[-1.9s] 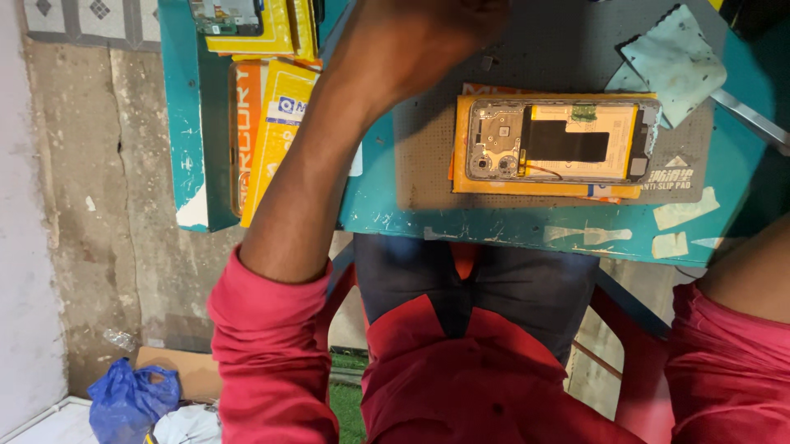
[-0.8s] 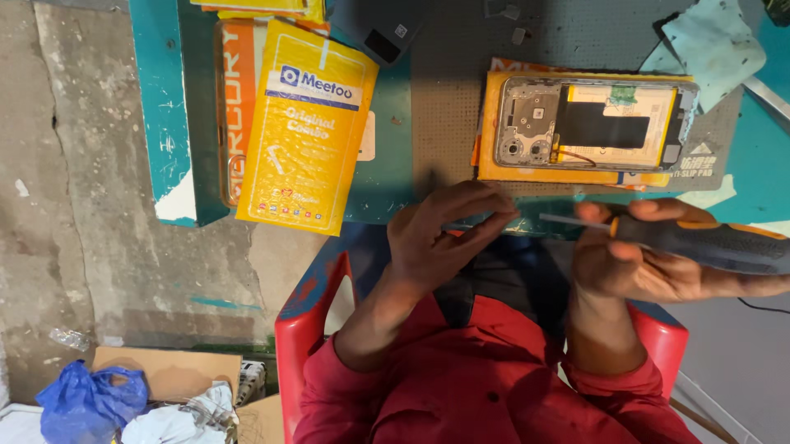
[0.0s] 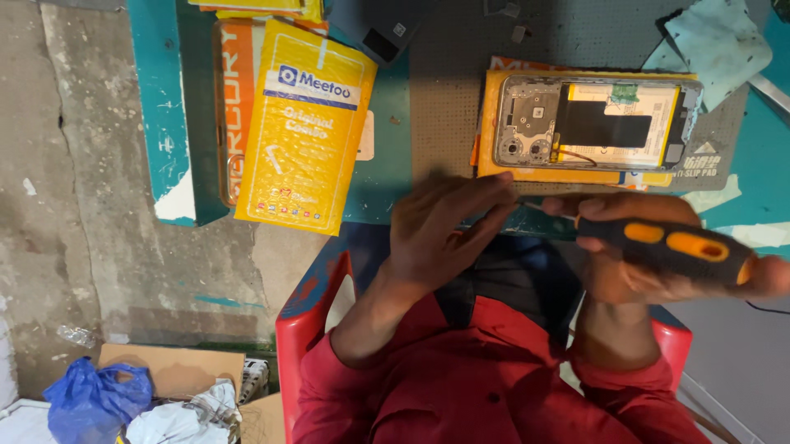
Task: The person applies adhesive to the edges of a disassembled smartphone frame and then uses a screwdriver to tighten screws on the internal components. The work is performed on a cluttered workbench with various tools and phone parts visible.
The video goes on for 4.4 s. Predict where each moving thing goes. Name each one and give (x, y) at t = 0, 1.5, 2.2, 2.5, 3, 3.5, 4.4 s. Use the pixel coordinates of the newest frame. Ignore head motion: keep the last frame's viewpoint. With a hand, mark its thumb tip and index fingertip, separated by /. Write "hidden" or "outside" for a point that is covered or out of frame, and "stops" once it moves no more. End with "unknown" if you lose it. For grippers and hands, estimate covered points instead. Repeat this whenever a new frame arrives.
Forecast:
black and orange screwdriver: (642, 239) (619, 95) (603, 91) (599, 89) (630, 85) (626, 89) (598, 116)
left hand: (514, 201)/(497, 169) (502, 111)/(518, 43) (485, 75)/(496, 28) (484, 40)/outside (481, 40)/outside (488, 36)/outside (491, 52)/(512, 25)
right hand: (699, 267)/(678, 195) (570, 104)/(726, 61) (568, 113)/(661, 53) (536, 133)/(649, 44) (580, 105)/(736, 39) (569, 118)/(724, 50) (567, 143)/(651, 91)

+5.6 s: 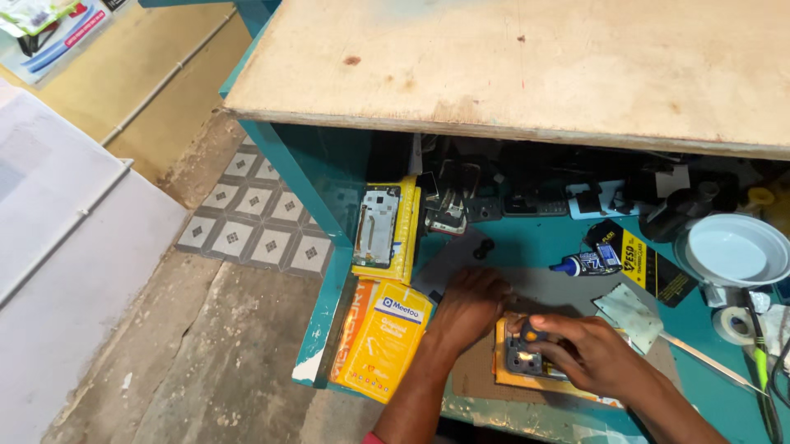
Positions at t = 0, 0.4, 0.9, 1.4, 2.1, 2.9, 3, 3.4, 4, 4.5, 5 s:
black and orange screwdriver: (528, 335) (527, 329) (548, 319) (545, 308) (547, 315) (550, 315) (550, 318) (548, 313) (550, 315) (547, 315) (589, 321)
left hand: (507, 301)/(504, 290) (499, 294)/(504, 284) (512, 278)/(505, 271) (485, 293)/(475, 287) (481, 342)/(480, 330) (490, 348)/(491, 333) (491, 348)/(492, 333) (497, 349)/(496, 335) (500, 356)/(497, 335) (506, 354)/(505, 335) (513, 348)/(505, 320)
right hand: (530, 350)/(531, 305) (525, 347)/(527, 304) (537, 335)/(547, 290) (542, 335)/(558, 287) (541, 336)/(556, 295) (550, 337)/(557, 294) (547, 342)/(555, 294) (544, 339)/(558, 293) (539, 338)/(551, 287) (537, 340)/(552, 293) (557, 337)/(618, 310)

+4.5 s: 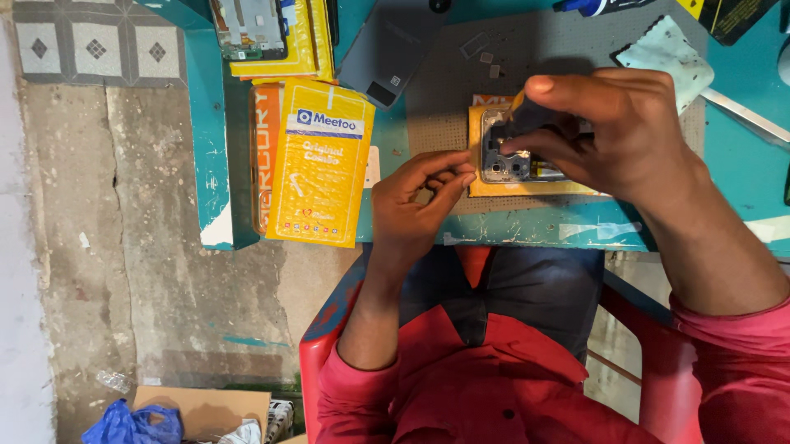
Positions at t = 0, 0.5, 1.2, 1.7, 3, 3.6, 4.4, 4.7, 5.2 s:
black and orange screwdriver: (525, 116) (592, 117) (629, 181) (639, 144) (577, 91) (582, 69) (595, 67) (590, 69) (571, 79)
left hand: (468, 178)/(466, 153) (477, 169)/(465, 132) (492, 178)/(472, 135) (517, 155)/(509, 115) (490, 112)/(511, 59) (481, 67)/(483, 44) (479, 62)/(488, 24) (483, 46)/(494, 22) (485, 44)/(489, 23)
right hand: (510, 153)/(533, 79) (538, 146)/(652, 92) (562, 182)/(749, 193) (607, 147)/(732, 132) (544, 120)/(622, 66) (546, 114)/(610, 26) (564, 100)/(628, 19) (565, 106)/(621, 24) (549, 122)/(584, 34)

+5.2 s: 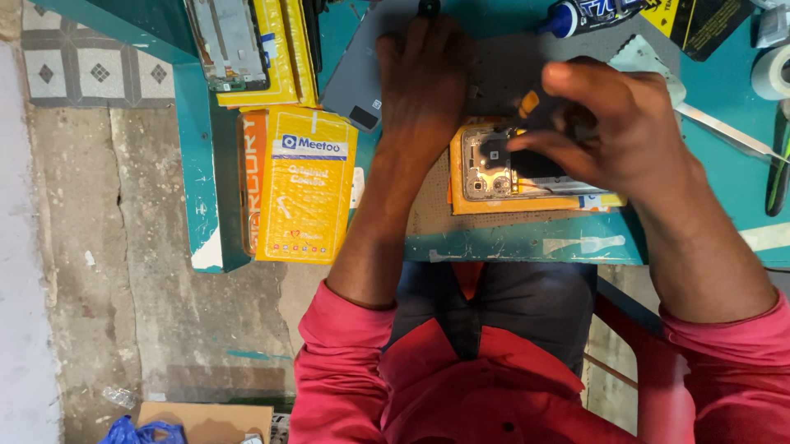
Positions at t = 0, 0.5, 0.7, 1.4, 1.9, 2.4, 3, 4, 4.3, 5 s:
black and orange screwdriver: (539, 107) (538, 112) (538, 111) (552, 99) (544, 93) (541, 97) (536, 100) (537, 96) (589, 126) (566, 219)
left hand: (463, 68)/(465, 49) (460, 73)/(464, 63) (462, 71)/(461, 61) (462, 70)/(467, 52) (436, 30)/(440, 20) (431, 53)/(432, 37) (422, 172)/(410, 149) (425, 187)/(415, 158) (454, 186)/(435, 152) (466, 196)/(442, 155)
right hand: (524, 145)/(545, 68) (521, 147)/(555, 78) (533, 137)/(556, 79) (528, 130)/(569, 64) (511, 137)/(561, 62) (528, 134)/(560, 60) (512, 135)/(555, 66) (507, 128)/(557, 63) (551, 169)/(631, 107) (675, 223)/(537, 192)

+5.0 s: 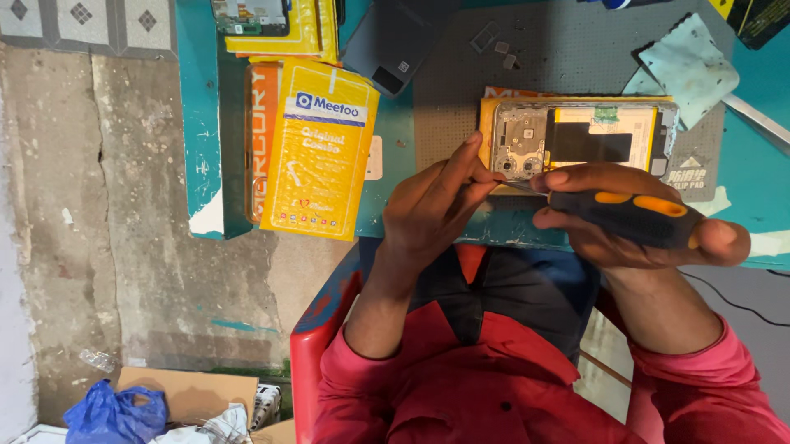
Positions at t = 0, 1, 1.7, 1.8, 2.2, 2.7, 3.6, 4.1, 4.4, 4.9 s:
black and orange screwdriver: (605, 212) (595, 179) (582, 150) (582, 150) (566, 135) (546, 121) (577, 111) (638, 88) (648, 87) (661, 93)
left hand: (496, 180)/(480, 134) (502, 177)/(504, 123) (469, 173)/(474, 104) (469, 172)/(472, 105) (462, 171)/(463, 104) (473, 152)/(479, 117) (500, 139)/(491, 133) (500, 143)/(502, 125) (488, 148)/(500, 137) (490, 142)/(490, 131)
right hand: (729, 224)/(573, 180) (659, 172)/(575, 159) (565, 147)/(655, 129) (563, 148)/(653, 131) (533, 153)/(612, 118) (513, 158)/(569, 85) (553, 142)/(626, 66) (610, 113)/(725, 36) (616, 112)/(755, 36) (607, 113)/(772, 46)

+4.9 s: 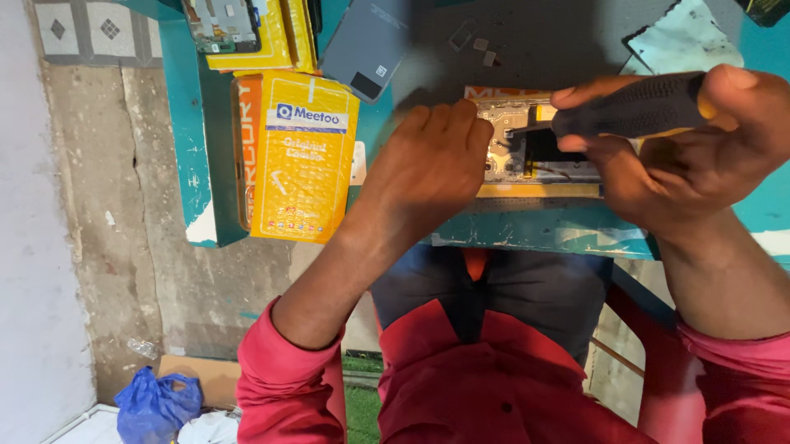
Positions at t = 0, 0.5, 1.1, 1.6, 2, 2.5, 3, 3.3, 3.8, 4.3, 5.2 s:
black and orange screwdriver: (620, 111) (636, 102) (638, 121) (648, 257) (643, 258) (613, 259) (662, 224) (653, 143) (624, 158) (591, 111) (577, 113)
left hand: (467, 151)/(465, 140) (421, 137)/(407, 123) (443, 199)/(437, 192) (477, 228)/(477, 219) (482, 229)/(478, 215) (485, 225)/(480, 212) (495, 211)/(493, 199) (481, 174)/(503, 135) (480, 164)/(503, 116) (467, 133)/(489, 75) (479, 34)/(484, 17)
right hand: (578, 123)/(710, 75) (592, 116)/(710, 50) (609, 145)/(604, 133) (701, 260)/(612, 241) (671, 266)/(597, 231) (679, 283)/(581, 233) (623, 235)/(625, 196) (612, 145)/(711, 129) (609, 153)/(707, 163) (551, 144)/(652, 79) (555, 151)/(612, 76)

